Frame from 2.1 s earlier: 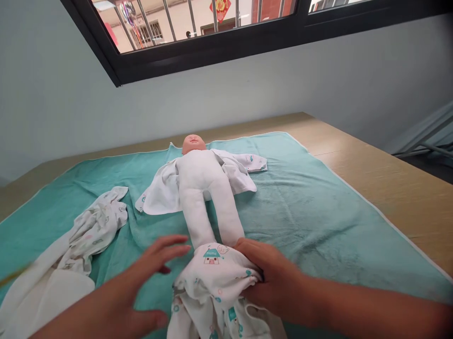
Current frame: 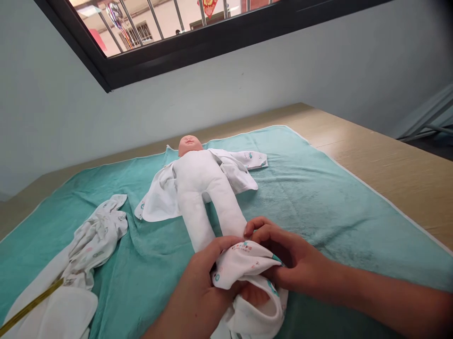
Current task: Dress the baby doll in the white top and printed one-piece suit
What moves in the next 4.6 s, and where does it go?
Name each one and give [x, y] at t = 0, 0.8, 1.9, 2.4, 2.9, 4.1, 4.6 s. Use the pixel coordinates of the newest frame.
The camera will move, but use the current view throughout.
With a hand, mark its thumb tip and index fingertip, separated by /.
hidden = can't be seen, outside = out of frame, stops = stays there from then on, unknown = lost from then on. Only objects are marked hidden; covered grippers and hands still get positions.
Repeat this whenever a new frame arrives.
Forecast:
white printed baby suit: [249, 287] [241, 274] [251, 249] [244, 248] [237, 247] [235, 256] [235, 257]
baby doll with white cloth body: [202, 186] [203, 187] [197, 181] [200, 181] [194, 176] [195, 182] [194, 181]
left hand: [244, 279]/[250, 245] [224, 254]/[241, 230] [242, 245]/[233, 232] [237, 252]/[239, 250] [224, 226]/[230, 231] [219, 234]/[222, 231] [219, 258]/[227, 249]
right hand: [265, 276]/[254, 258] [253, 245]/[256, 235] [260, 250]/[253, 243] unknown

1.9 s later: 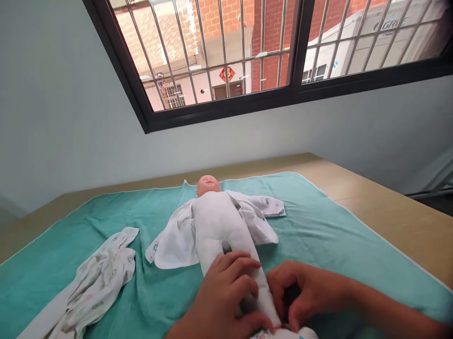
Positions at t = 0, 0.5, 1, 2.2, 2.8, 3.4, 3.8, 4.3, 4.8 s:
white printed baby suit: [283, 334] [274, 331] [265, 328] outside outside outside [262, 328] [261, 333] [244, 319]
baby doll with white cloth body: [221, 231] [221, 230] [217, 225] [217, 231] [217, 231] [218, 230] [219, 228] [216, 226] [213, 222]
left hand: [270, 325]/[258, 303] [263, 335]/[264, 331] [248, 293]/[256, 302] [242, 303]/[246, 299] outside/[254, 330] [250, 321]/[247, 326] [237, 279]/[242, 283] [249, 292]/[246, 285] [227, 243]/[228, 247]

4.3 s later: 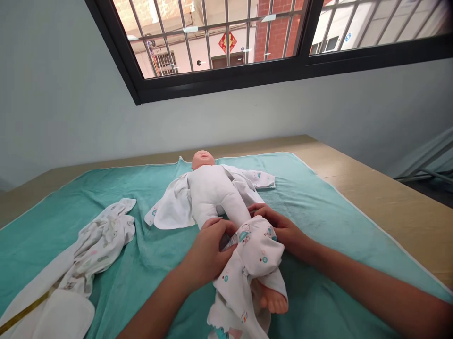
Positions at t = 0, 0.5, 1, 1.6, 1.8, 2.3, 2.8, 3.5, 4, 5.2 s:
white printed baby suit: [248, 271] [234, 263] [228, 260] [230, 258] [229, 258] [223, 237] [222, 237] [218, 234] [220, 244] [222, 256]
baby doll with white cloth body: [212, 193] [207, 190] [211, 185] [214, 187] [214, 187] [211, 183] [216, 183] [212, 195] stops
left hand: [240, 244]/[238, 239] [222, 207]/[223, 210] [225, 206]/[227, 204] [225, 204]/[227, 207] [221, 203]/[223, 205] [213, 182]/[214, 178] [213, 179]/[210, 178] [199, 176]/[195, 177] [203, 178]/[199, 180] [205, 181]/[206, 179]
right hand: [257, 228]/[256, 224] [244, 207]/[247, 211] [239, 214]/[239, 214] [243, 200]/[243, 197] [242, 206]/[235, 192] [236, 180]/[235, 183] [235, 194]/[234, 191] [236, 183]/[240, 184] [265, 257]/[256, 253] [262, 260]/[263, 259]

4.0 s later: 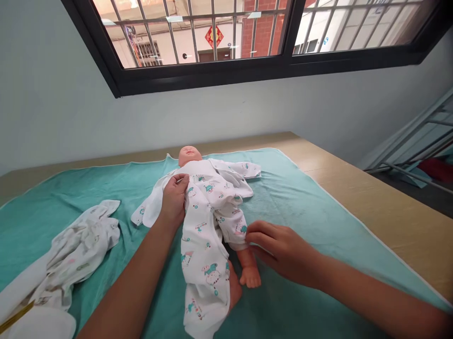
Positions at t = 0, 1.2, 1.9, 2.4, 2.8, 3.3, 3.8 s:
white printed baby suit: [211, 240] [213, 251] [231, 275] [249, 280] [241, 290] [246, 327] [230, 324]
left hand: [192, 175]/[188, 177] [194, 178]/[195, 176] [228, 228]/[226, 223] [251, 329]/[244, 279] [210, 311]/[219, 277] [222, 316]/[227, 278] [189, 309]/[212, 281]
right hand: [255, 248]/[246, 245] [252, 251]/[253, 250] [208, 203]/[231, 205] [212, 245]/[238, 236] [227, 273]/[232, 262] outside/[249, 313] [211, 270]/[217, 269]

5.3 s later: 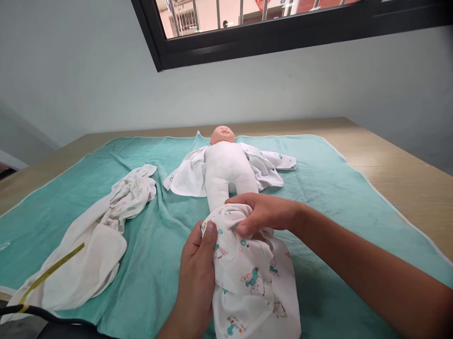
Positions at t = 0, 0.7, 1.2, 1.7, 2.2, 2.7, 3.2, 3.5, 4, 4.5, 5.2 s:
left hand: [219, 219]/[218, 214] [219, 230]/[224, 224] [237, 242]/[239, 229] [213, 220]/[224, 213] [226, 217]/[231, 210] [226, 220]/[228, 206] [222, 216]/[226, 205] [239, 238]/[232, 210] [231, 231]/[230, 215] [225, 237]/[221, 231] [250, 259]/[234, 252]
right hand: [239, 240]/[228, 227] [235, 221]/[234, 216] [241, 211]/[232, 202] [234, 248]/[225, 234] [231, 218]/[229, 212] [233, 232]/[224, 224] [242, 246]/[230, 236] [235, 225]/[225, 217] [241, 229]/[231, 219] [234, 250]/[228, 237] [263, 242]/[240, 239]

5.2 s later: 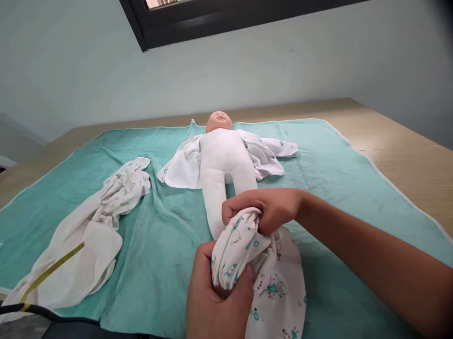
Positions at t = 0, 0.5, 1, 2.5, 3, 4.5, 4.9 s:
white printed baby suit: [258, 268] [262, 287] [260, 288] [254, 293] [254, 286] [258, 257] [258, 254]
left hand: [250, 255]/[233, 247] [246, 283]/[250, 283] [243, 291]/[235, 256] [216, 271]/[200, 262] [211, 249]/[203, 230] [205, 197]/[206, 195] [191, 197]/[209, 196]
right hand: [263, 236]/[238, 234] [261, 289]/[234, 273] [241, 277]/[249, 263] [239, 280]/[228, 246] [230, 264]/[230, 252] [231, 209]/[220, 195] [236, 195]/[240, 204]

